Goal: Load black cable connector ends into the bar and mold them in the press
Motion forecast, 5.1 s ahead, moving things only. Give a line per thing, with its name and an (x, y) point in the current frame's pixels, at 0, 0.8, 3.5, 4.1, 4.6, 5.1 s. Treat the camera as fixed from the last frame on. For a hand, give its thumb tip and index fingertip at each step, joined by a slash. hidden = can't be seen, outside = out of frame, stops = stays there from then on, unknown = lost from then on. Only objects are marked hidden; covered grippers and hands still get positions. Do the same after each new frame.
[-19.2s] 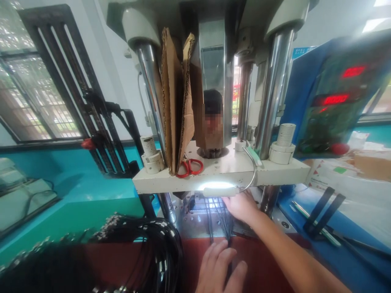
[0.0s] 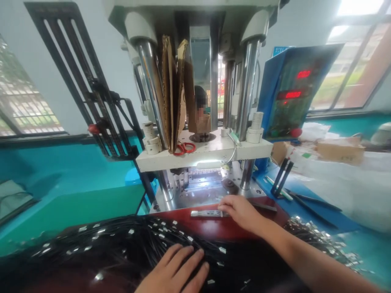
left hand: (193, 291)/(210, 270) (198, 221)/(196, 216) unknown
right hand: (219, 207)/(220, 213) (221, 214)/(216, 211) (264, 277)/(242, 231) (238, 241)/(232, 230) (232, 227)/(233, 223) (229, 216)/(232, 219)

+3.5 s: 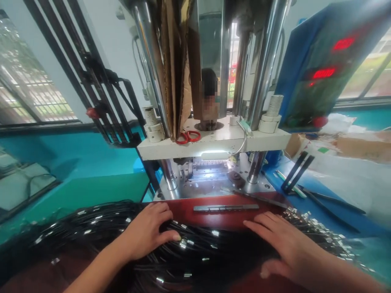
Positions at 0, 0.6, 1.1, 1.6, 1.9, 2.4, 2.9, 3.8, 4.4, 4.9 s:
bunch of black cables: hidden (228, 217) (227, 216) (224, 212) (223, 211) (222, 211) (221, 211) (223, 209) (218, 209) (242, 200)
right hand: (269, 273)/(248, 225) (243, 236)/(238, 224) (238, 222)/(239, 217) (235, 210)/(238, 212) (233, 203)/(236, 211) (231, 211)/(235, 216) (232, 210)/(234, 216) (230, 224)/(232, 215) (229, 211)/(224, 208) (301, 207)/(285, 205)

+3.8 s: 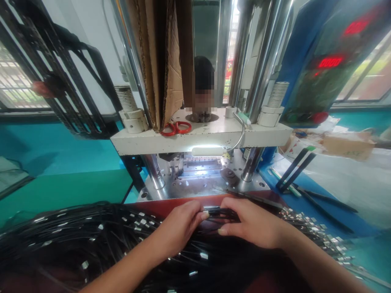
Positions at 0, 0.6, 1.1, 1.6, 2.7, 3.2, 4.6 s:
bunch of black cables: (215, 214) (209, 215) (237, 204) (257, 262) (229, 233) (232, 229) (218, 238)
left hand: (206, 214)/(200, 224) (204, 222)/(207, 219) (194, 212)/(201, 204) outside (251, 253)/(247, 236) (249, 235)/(243, 226) (233, 243)/(230, 230)
right hand: (222, 231)/(225, 221) (222, 216)/(216, 212) (299, 209)/(281, 207) (250, 244)/(244, 242) (230, 213)/(217, 194) (227, 198)/(220, 192) (223, 210)/(218, 207)

